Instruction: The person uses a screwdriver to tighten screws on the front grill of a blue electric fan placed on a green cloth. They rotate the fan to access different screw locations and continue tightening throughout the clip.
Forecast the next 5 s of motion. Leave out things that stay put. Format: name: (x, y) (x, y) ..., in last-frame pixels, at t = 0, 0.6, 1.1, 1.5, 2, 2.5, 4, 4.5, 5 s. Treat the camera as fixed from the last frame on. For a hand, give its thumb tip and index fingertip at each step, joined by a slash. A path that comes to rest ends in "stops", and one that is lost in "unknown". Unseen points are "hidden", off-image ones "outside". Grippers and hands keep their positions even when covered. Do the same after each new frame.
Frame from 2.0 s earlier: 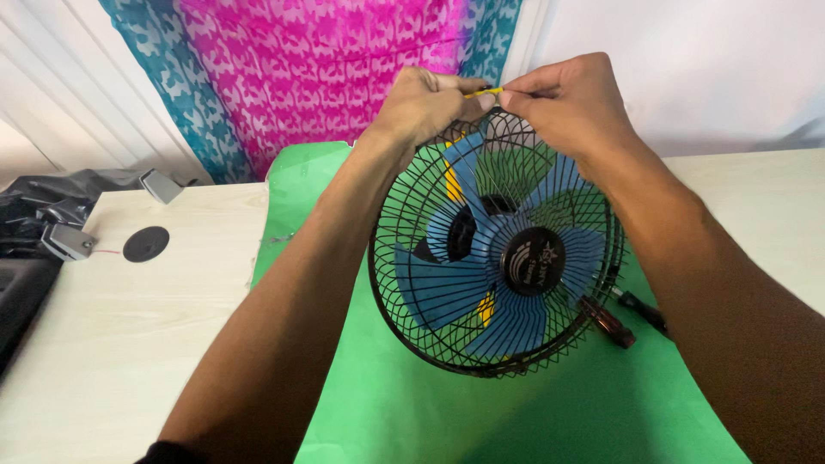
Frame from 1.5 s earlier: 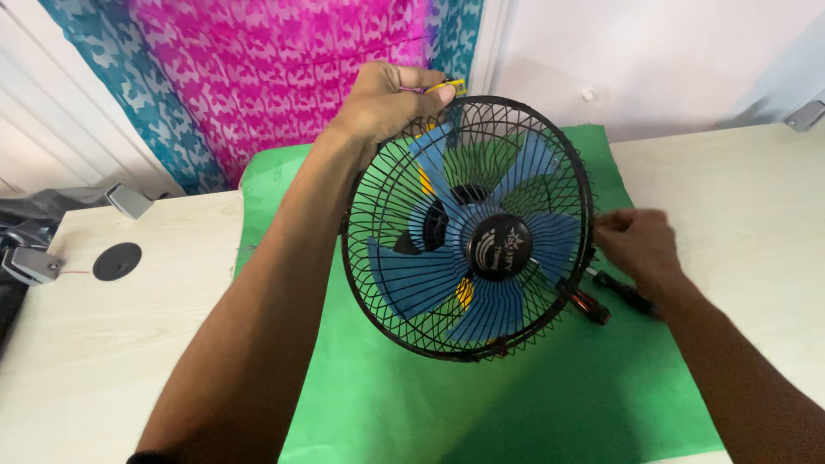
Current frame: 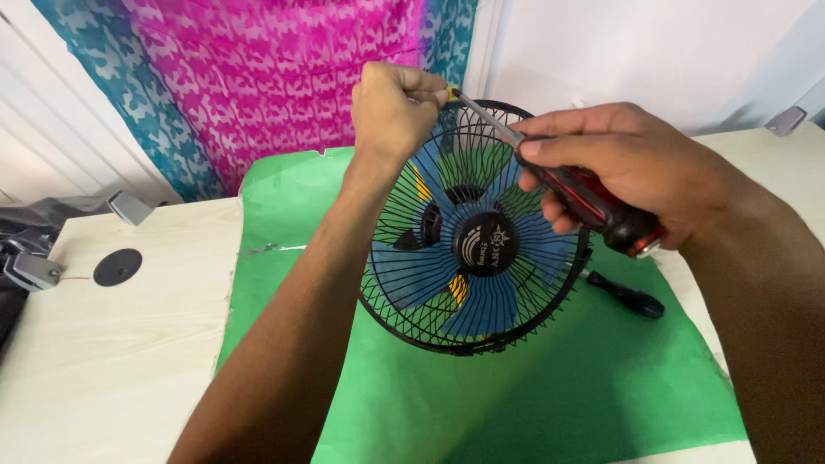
red and black handled screwdriver: (577, 193) (560, 177) (563, 167) (545, 156) (518, 142) (554, 140) (546, 159) (553, 158) (568, 163)
left hand: (438, 95)/(440, 84) (432, 100)/(438, 80) (435, 98)/(439, 81) (435, 100)/(439, 79) (435, 93)/(443, 67) (450, 114)/(444, 78) (456, 91)/(449, 107) (425, 93)/(415, 76) (436, 98)/(430, 80)
right hand: (533, 152)/(514, 136) (507, 136)/(490, 131) (519, 117)/(501, 135) (505, 110)/(473, 137) (513, 104)/(481, 129) (503, 85)/(493, 118) (502, 106)/(488, 144) (509, 110)/(478, 143) (525, 109)/(490, 139)

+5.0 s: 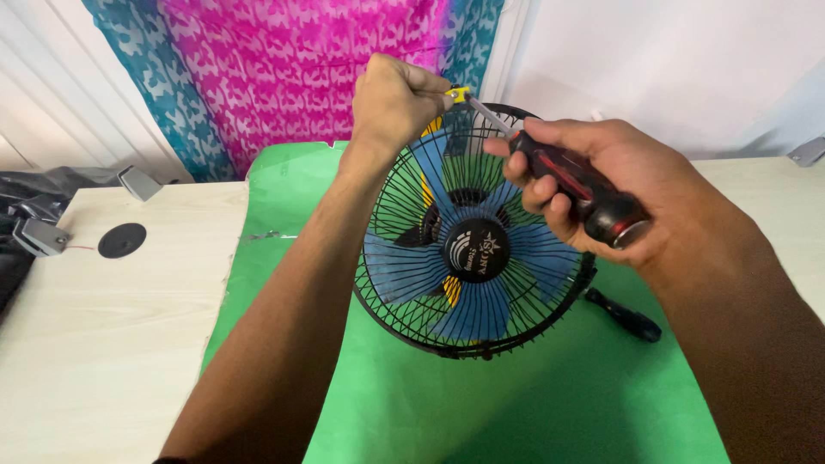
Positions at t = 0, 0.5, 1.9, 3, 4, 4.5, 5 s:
red and black handled screwdriver: (567, 178) (565, 179) (573, 144) (545, 179) (566, 184) (576, 176) (598, 133)
left hand: (447, 101)/(442, 83) (457, 100)/(453, 83) (446, 105)/(450, 94) stops
right hand: (529, 120)/(494, 148) (525, 129)/(502, 150) (538, 102)/(520, 127) (502, 140)/(506, 144) (517, 143)/(516, 146) (519, 135)/(515, 157) (541, 86)/(514, 123)

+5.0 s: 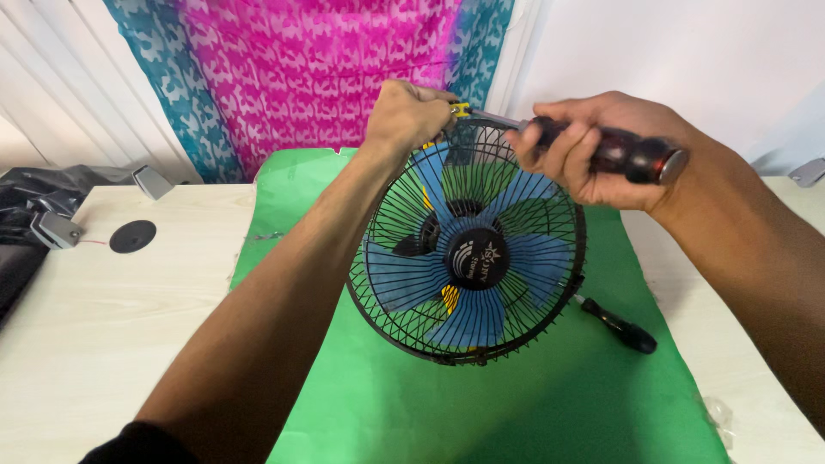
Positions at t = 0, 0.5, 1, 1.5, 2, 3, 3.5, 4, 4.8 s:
red and black handled screwdriver: (593, 146) (569, 193) (572, 164) (596, 117) (588, 213) (597, 117) (653, 99) (607, 53) (590, 49)
left hand: (441, 115)/(453, 107) (446, 115)/(450, 100) (445, 113)/(453, 101) (442, 113)/(447, 98) (436, 117)/(434, 86) (477, 114)/(483, 99) (502, 123)/(496, 75) (465, 122)/(449, 75) (464, 118)/(452, 90)
right hand: (539, 99)/(511, 134) (510, 144)/(511, 166) (498, 126)/(483, 147) (516, 77)/(488, 91) (523, 147)/(487, 163) (661, 130)/(584, 66) (553, 94)/(566, 71) (510, 64)/(534, 47) (501, 66)/(525, 45)

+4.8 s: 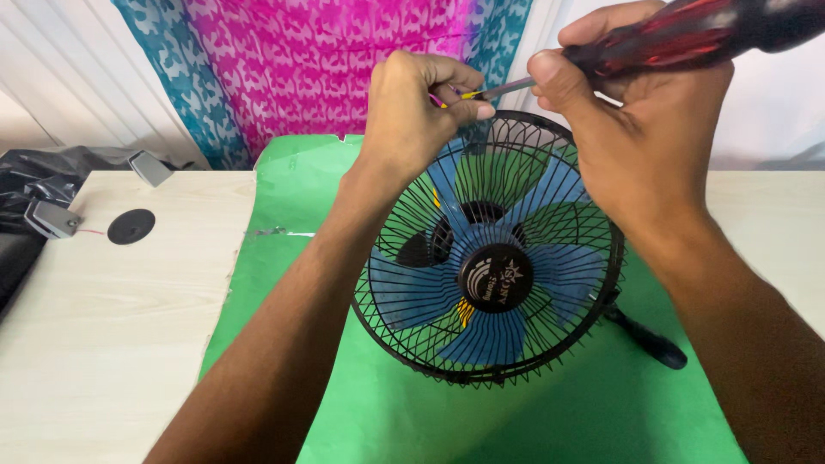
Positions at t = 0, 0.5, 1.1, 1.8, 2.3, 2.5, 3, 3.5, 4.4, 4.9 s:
red and black handled screwdriver: (657, 43) (628, 45) (614, 59) (568, 94) (570, 93) (590, 63) (622, 74) (618, 84) (614, 102) (615, 95)
left hand: (487, 112)/(474, 80) (488, 92)/(490, 84) (483, 100)/(497, 80) (486, 104)/(496, 79) (480, 105)/(504, 87) (503, 104)/(505, 69) (496, 96)/(505, 85) (506, 95)/(514, 74) (489, 108)/(520, 75) (503, 98)/(509, 83)
right hand: (541, 61)/(572, 35) (508, 97)/(524, 38) (485, 94)/(523, 44) (478, 102)/(522, 86) (500, 124)/(516, 78) (506, 99)/(527, 72) (517, 98)/(576, 74) (517, 99)/(551, 80) (517, 94)/(547, 90) (521, 113)/(541, 67)

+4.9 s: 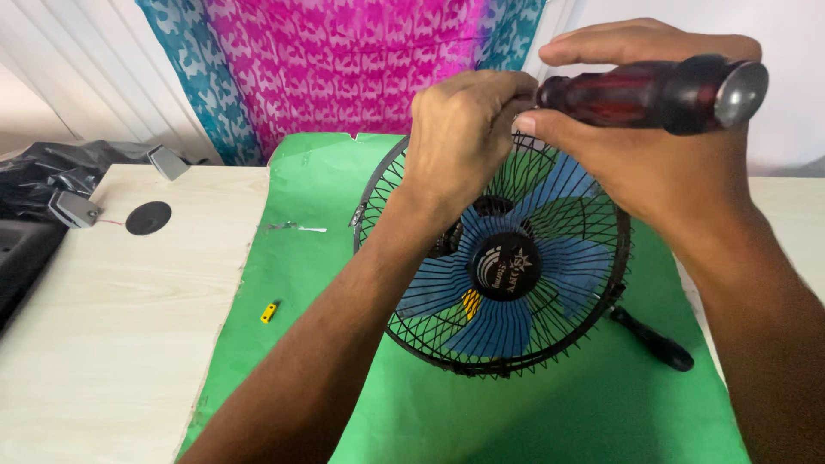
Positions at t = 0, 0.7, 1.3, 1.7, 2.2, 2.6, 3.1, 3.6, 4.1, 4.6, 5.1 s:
red and black handled screwdriver: (629, 95) (646, 82) (608, 105) (642, 75) (639, 90) (648, 80) (623, 86) (648, 70) (644, 65) (641, 66) (632, 62)
left hand: (520, 99)/(526, 84) (529, 98)/(527, 82) (515, 106)/(531, 73) (527, 92)/(529, 74) (517, 99)/(541, 72) (523, 92)/(526, 68) (515, 96)/(529, 80) (518, 90)/(534, 65) (518, 89)/(537, 66) (522, 90)/(530, 81) (523, 86)/(533, 69)
right hand: (538, 112)/(559, 68) (545, 86)/(594, 93) (536, 115)/(557, 87) (537, 93)/(590, 77) (545, 97)/(585, 84) (532, 83)/(591, 80) (537, 111)/(566, 88) (552, 103)/(589, 71) (549, 93)/(590, 77) (548, 115)/(585, 62) (560, 103)/(650, 40)

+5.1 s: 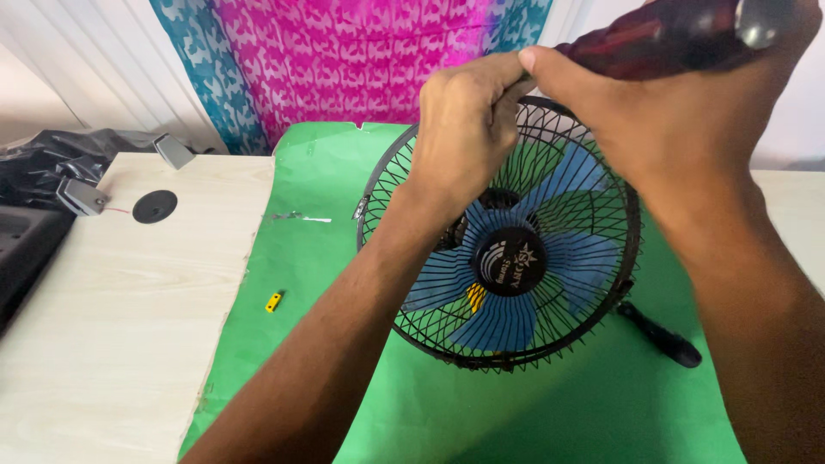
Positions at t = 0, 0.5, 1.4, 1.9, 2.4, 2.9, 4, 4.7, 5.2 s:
blue-bladed electric fan with black grill: (501, 238) (504, 237) (502, 239) (499, 236) (498, 235) (497, 227) (494, 218) (492, 218) (485, 215)
red and black handled screwdriver: (644, 43) (624, 51) (633, 94) (650, 81) (648, 63) (625, 68) (653, 305) (604, 331) (608, 340)
left hand: (529, 71)/(540, 52) (512, 81)/(528, 60) (516, 92)/(533, 69) (520, 93)/(507, 38) (521, 142)/(495, 74) (517, 131)/(495, 78) (370, 282)/(386, 273) (475, 357)/(459, 299) (475, 350)/(458, 296)
right hand: (568, 88)/(664, 19) (549, 100)/(572, 68) (540, 97)/(564, 74) (547, 76)/(578, 73) (542, 77)/(565, 58) (537, 67)/(580, 53) (627, 303)/(628, 285) (615, 336)/(588, 309) (617, 291)/(611, 283)

